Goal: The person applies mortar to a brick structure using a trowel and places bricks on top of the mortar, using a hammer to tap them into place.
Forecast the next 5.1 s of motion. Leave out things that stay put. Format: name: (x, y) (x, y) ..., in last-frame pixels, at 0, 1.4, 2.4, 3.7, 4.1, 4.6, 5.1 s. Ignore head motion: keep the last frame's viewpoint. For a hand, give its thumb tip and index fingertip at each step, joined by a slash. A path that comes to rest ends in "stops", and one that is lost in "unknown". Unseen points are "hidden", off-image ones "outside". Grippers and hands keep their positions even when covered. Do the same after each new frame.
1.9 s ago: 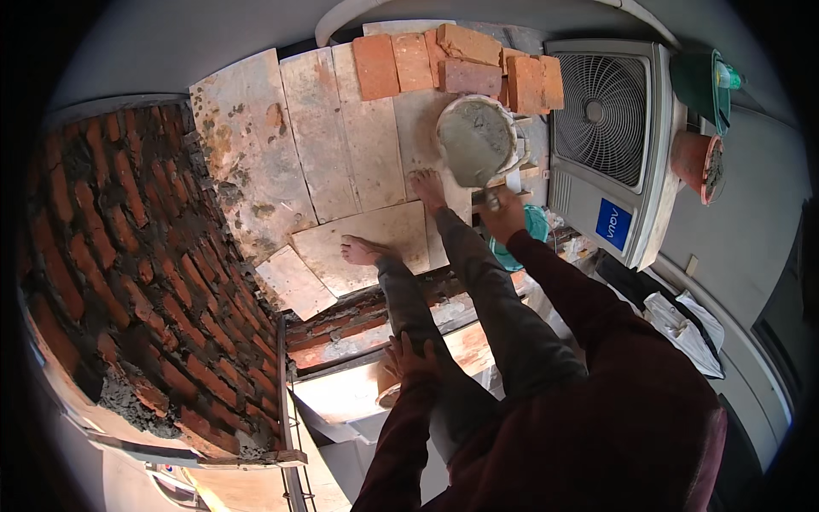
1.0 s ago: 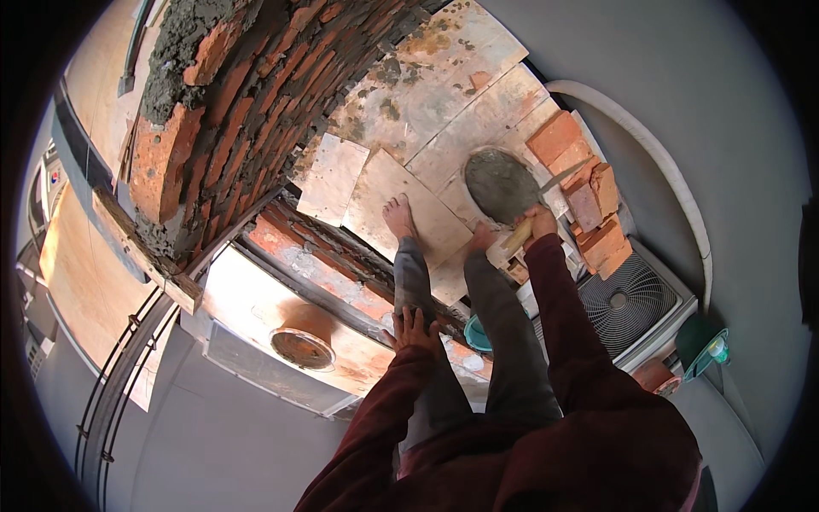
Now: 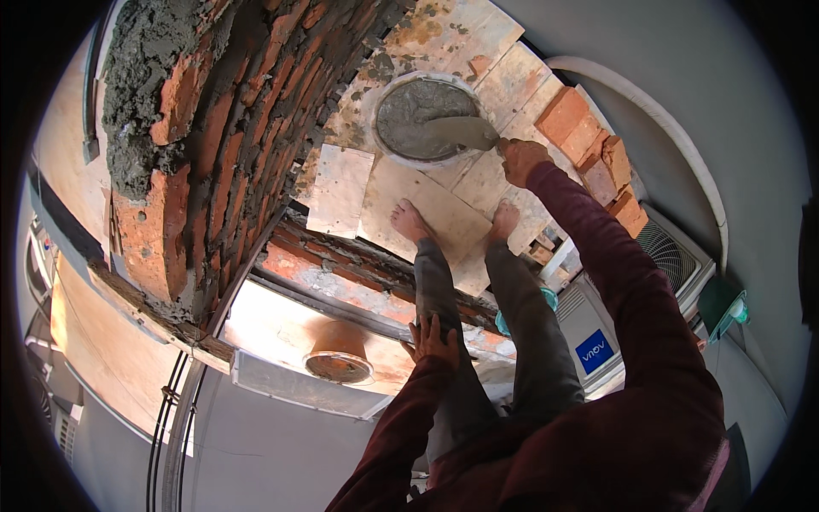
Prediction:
steel trowel with wooden handle: (468, 132) (416, 148) (469, 180) (181, 282) (124, 204) (177, 70) (194, 280)
left hand: (455, 334)/(434, 315) (456, 342)/(439, 325) (467, 336)/(448, 321) (504, 301)/(468, 284) (473, 307)/(442, 284) (470, 310)/(440, 285) (473, 319)/(437, 294)
right hand: (510, 166)/(505, 147) (410, 176)/(414, 169) (496, 227)/(500, 216) (340, 466)/(311, 253) (188, 242)/(198, 196) (256, 93)/(293, 25) (254, 328)/(260, 274)

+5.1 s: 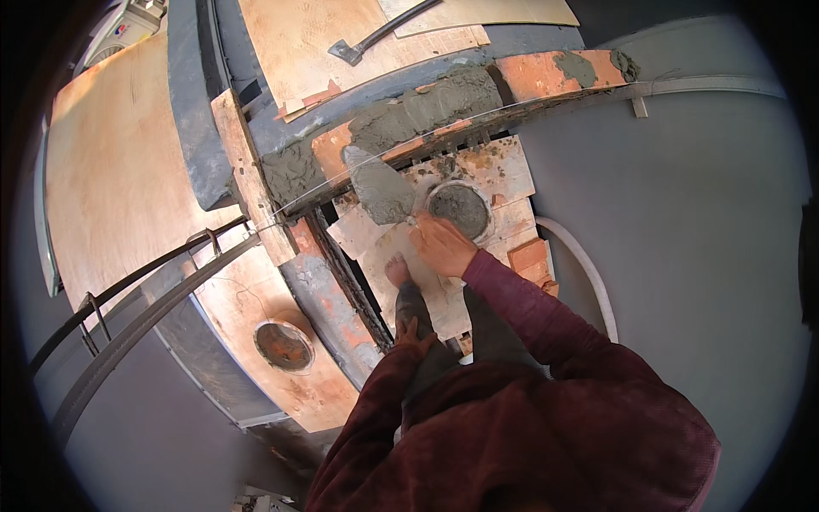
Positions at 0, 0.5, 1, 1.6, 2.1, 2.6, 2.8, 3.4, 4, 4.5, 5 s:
steel trowel with wooden handle: (383, 189) (451, 171) (473, 217) (443, 228) (487, 241) (435, 105) (388, 132) (381, 183) (459, 143) (502, 150) (472, 223)
left hand: (437, 336)/(414, 316) (429, 344)/(411, 325) (427, 356)/(415, 338) (428, 361)/(417, 343) (436, 344)/(421, 331) (447, 323)/(429, 317) (448, 323)/(431, 317) (442, 327)/(426, 319) (437, 327)/(424, 318) (435, 334)/(422, 324) (429, 350)/(417, 336)
right hand: (414, 232)/(421, 215) (479, 212)/(485, 203) (486, 237)/(490, 232) (445, 246)/(449, 243) (503, 266)/(505, 260) (515, 143)/(503, 114) (458, 131)/(441, 111) (419, 236)/(422, 221) (491, 188)/(502, 180) (524, 200)/(527, 192) (483, 239)/(484, 237)

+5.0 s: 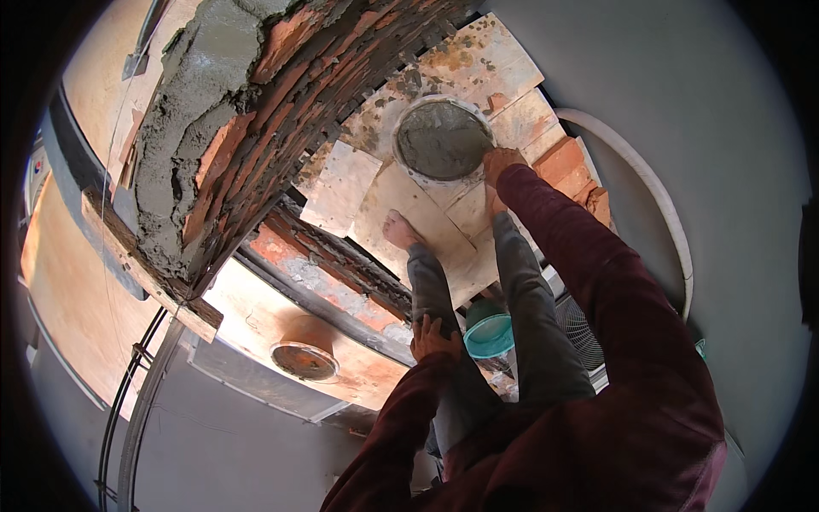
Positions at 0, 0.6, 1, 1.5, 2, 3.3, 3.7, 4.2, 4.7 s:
steel trowel with wooden handle: (466, 148) (430, 162) (449, 168) (565, 116) (111, 159) (181, 62) outside hidden hidden
left hand: (454, 334)/(437, 317) (451, 338)/(437, 320) (460, 333)/(443, 317) (441, 298)/(414, 289) (429, 344)/(422, 339) (386, 331)/(390, 322) (379, 330)/(385, 323) (366, 325)/(372, 319) (363, 321)/(371, 317)
right hand: (487, 166)/(489, 162) (446, 182)/(452, 178) (471, 202)/(472, 182) (700, 207)/(669, 146) (159, 64)/(152, 49) outside outside unknown

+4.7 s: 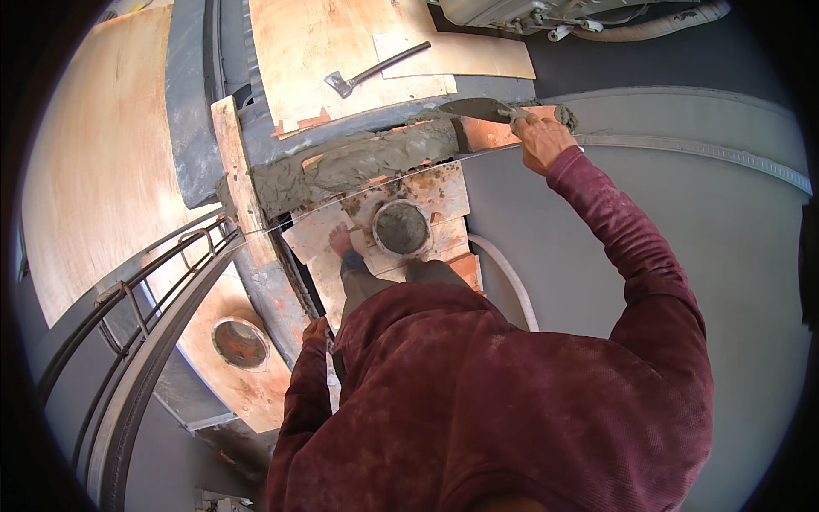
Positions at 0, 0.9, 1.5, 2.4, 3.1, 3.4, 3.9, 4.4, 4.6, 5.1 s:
steel trowel with wooden handle: (481, 110) (460, 370) (401, 359) (516, 338) (589, 277) (599, 227) (511, 318) (577, 247) (621, 202) (509, 104)
orange clay brick: (466, 268) (466, 268) (470, 270) (504, 340) (541, 300) (484, 179) (431, 146) (431, 145) (435, 146) (427, 144)
left hand: (323, 315)/(326, 317) (349, 327)/(336, 300) (448, 283)/(460, 256) (460, 338)/(457, 332) (491, 326)/(513, 254) (439, 201)/(456, 116) (390, 173)/(417, 126) (387, 177)/(419, 134) stops
right hand: (528, 145)/(524, 126) (440, 369)/(440, 372) (401, 352)/(398, 355) (492, 352)/(492, 351) (520, 292)/(532, 300) (536, 256)/(541, 260) (484, 340)/(484, 343) (549, 277)/(538, 272) (561, 197)/(558, 188) (463, 127)/(467, 114)

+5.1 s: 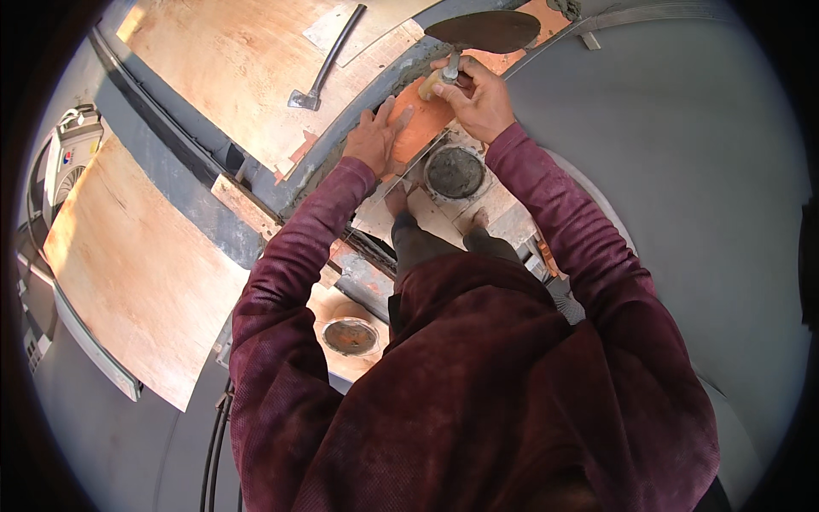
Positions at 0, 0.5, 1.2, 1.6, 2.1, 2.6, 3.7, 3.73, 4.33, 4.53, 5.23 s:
steel trowel with wooden handle: (479, 35) (457, 35) (449, 56) (436, 54) (378, 84) (438, 21) (461, 61) (463, 53) (459, 59) (449, 61) (579, 124)
orange clay brick: (416, 119) (416, 121) (404, 128) (400, 132) (397, 135) (403, 125) (409, 117) (408, 117) (392, 131) (391, 132) (406, 125)
left hand: (399, 166)/(412, 106) (397, 168)/(414, 108) (385, 144)/(380, 109) (384, 142)/(378, 109) (383, 146)/(372, 117) (385, 146)/(377, 113) (396, 158)/(405, 133) (397, 157)/(407, 131) (377, 156)/(336, 121) (374, 155)/(326, 118) (362, 144)/(325, 118)
right hand: (440, 88)/(437, 70) (433, 89)/(436, 72) (426, 103)/(434, 88) (419, 97)/(425, 81) (399, 113)/(404, 92) (425, 88)/(439, 72) (438, 96)/(448, 77) (437, 99)/(448, 81) (420, 109)/(432, 91) (416, 119)/(429, 103) (563, 176)/(558, 166)

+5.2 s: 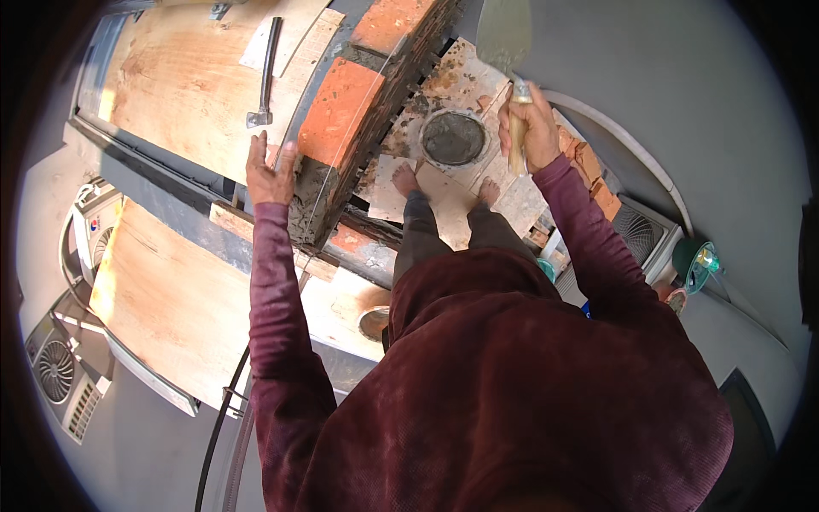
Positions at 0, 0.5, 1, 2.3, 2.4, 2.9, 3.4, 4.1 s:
steel trowel with wooden handle: (505, 36) (367, 126) (383, 203) (436, 148) (443, 150) (493, 114) (399, 12) (403, 59)
left hand: (297, 145)/(264, 133) (456, 304)/(432, 279) (463, 292)/(431, 273) (453, 286)/(441, 268) (454, 285)/(442, 267) (463, 257)/(445, 246) stops
right hand: (509, 102)/(505, 93) (364, 157)/(350, 179) (415, 240)/(413, 252) (441, 178)/(445, 170) (451, 182)/(454, 172) (535, 164)/(531, 149) (484, 25)/(473, 14) (449, 80)/(462, 84)

